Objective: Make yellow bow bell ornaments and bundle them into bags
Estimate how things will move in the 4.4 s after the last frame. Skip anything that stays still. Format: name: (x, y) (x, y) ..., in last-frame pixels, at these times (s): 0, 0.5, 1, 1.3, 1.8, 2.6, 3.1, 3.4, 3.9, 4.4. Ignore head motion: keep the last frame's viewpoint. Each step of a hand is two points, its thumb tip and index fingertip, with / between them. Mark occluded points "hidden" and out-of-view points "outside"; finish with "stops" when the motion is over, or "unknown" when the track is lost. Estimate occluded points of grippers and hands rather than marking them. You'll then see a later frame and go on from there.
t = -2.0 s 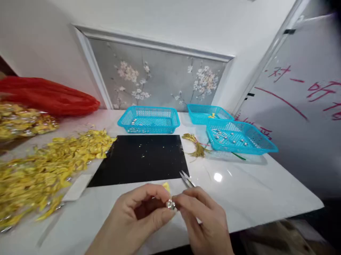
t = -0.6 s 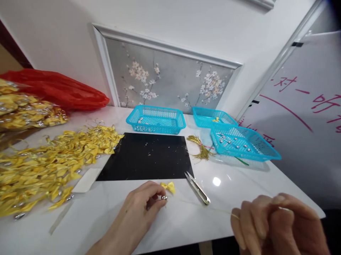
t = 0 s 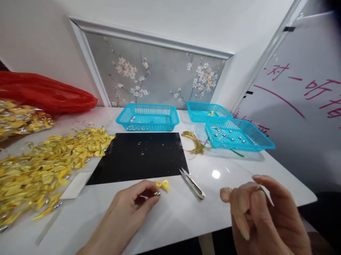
small silver bell: (157, 193) hidden hidden hidden hidden hidden hidden (142, 189) stops
yellow ribbon bow: (162, 186) (162, 186) (172, 193) (165, 199) (157, 195) (156, 198) (160, 202) (161, 204) stops
needle with yellow thread: (261, 188) (222, 194) (192, 199) (178, 201) (161, 201) (163, 203) hidden hidden hidden hidden
left hand: (157, 193)/(159, 196) (155, 181)/(158, 177) (172, 194)/(171, 200) (162, 198)/(163, 197) (155, 200)/(154, 191) (155, 200)/(157, 195) (156, 200)/(159, 196) (159, 203)/(160, 203) (159, 205)/(160, 209) (156, 208)/(162, 213)
right hand: (258, 192)/(260, 178) (213, 187)/(207, 185) (198, 198)/(196, 207) (185, 202)/(180, 212) (174, 206)/(161, 207) (176, 208)/(163, 210) (173, 211)/(160, 211) (174, 206)/(161, 211) (174, 209)/(160, 215) (176, 205)/(169, 197)

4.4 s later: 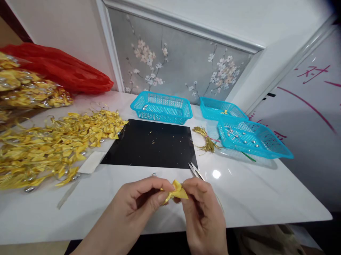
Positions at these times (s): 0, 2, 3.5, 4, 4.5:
small silver bell: (154, 174) (155, 177) (158, 199) (164, 198) (166, 207)
yellow ribbon bow: (175, 192) (166, 192) (166, 192) (168, 191) (175, 201)
left hand: (171, 193)/(176, 199) (152, 174)/(156, 180) (158, 200)/(163, 194) (161, 195)/(165, 202) (164, 205)/(173, 211)
right hand: (188, 194)/(182, 185) (193, 201)/(187, 216) (224, 204)/(220, 211) unknown

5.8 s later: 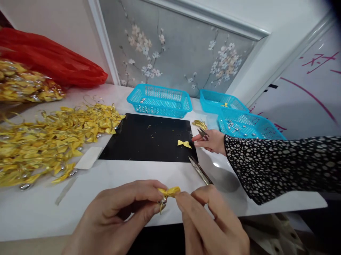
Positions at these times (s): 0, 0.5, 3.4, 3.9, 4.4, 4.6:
small silver bell: (163, 202) (164, 203) hidden (164, 209) (154, 216) (158, 216)
yellow ribbon bow: (169, 192) (170, 193) (173, 201) (169, 203) (163, 209) (167, 210)
right hand: (198, 138)/(194, 142) (188, 203)/(176, 200) (183, 201)/(176, 201) unknown

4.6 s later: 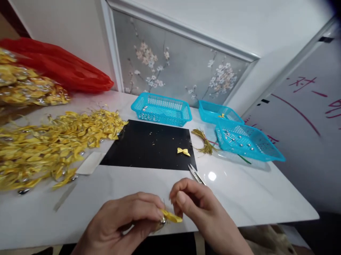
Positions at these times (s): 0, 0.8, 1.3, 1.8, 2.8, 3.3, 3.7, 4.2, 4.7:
small silver bell: (162, 222) (162, 223) (161, 235) (163, 226) (157, 232) (163, 225) (161, 226) (152, 230) (153, 231)
yellow ribbon bow: (170, 216) (173, 223) (174, 227) (165, 218) (167, 234) (164, 216) (167, 214) (157, 222) (158, 221)
needle with yellow thread: hidden (179, 193) (187, 190) (194, 175) (209, 145) (212, 149) (215, 153) (218, 157) (176, 195)
left hand: (153, 219)/(164, 223) (170, 229)/(165, 222) (162, 240)/(156, 230) (169, 229)/(165, 219) (162, 238)/(162, 231) (166, 235)/(167, 214) (159, 214)/(163, 223) (155, 228)/(155, 220) (155, 228)/(159, 197)
right hand: (173, 196)/(172, 206) (192, 162)/(197, 166) (200, 165)/(198, 164) (175, 212)/(177, 224) (226, 149)/(220, 146) (171, 216)/(173, 230) (168, 209)/(172, 226) (231, 163)/(226, 158) (185, 209)/(175, 197)

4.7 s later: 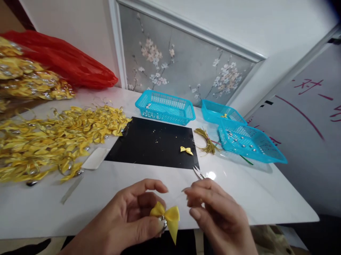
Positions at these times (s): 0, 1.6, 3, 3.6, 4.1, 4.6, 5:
small silver bell: (163, 225) hidden (158, 179) stops
yellow ribbon bow: (166, 215) (164, 188) (160, 176) stops
short gold cord: hidden hidden hidden (200, 142) (199, 200) (176, 205) (174, 203)
left hand: (164, 221)/(165, 193) (165, 186)/(167, 187) (213, 138)/(212, 134) (198, 141)/(191, 144) (192, 160)/(182, 176) (158, 199)/(176, 201) (151, 207)/(178, 206)

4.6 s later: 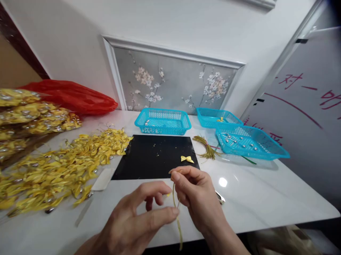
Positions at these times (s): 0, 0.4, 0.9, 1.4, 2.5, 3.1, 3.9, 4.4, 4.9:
short gold cord: (177, 212) (176, 212) (174, 203) (168, 215) (165, 215) (163, 219) (164, 228) (146, 236) (139, 222)
left hand: (163, 210)/(178, 209) (157, 219)/(178, 213) (170, 213)/(170, 234) (167, 216)/(162, 246) (165, 218)/(158, 246) (166, 219)/(160, 246) (164, 229)/outside (144, 229)/outside (122, 195)/(129, 190)
right hand: (173, 173)/(171, 176) (176, 173)/(174, 177) (179, 191)/(169, 186) (177, 210)/(161, 197) (174, 210)/(163, 200) (173, 213)/(163, 203) unknown

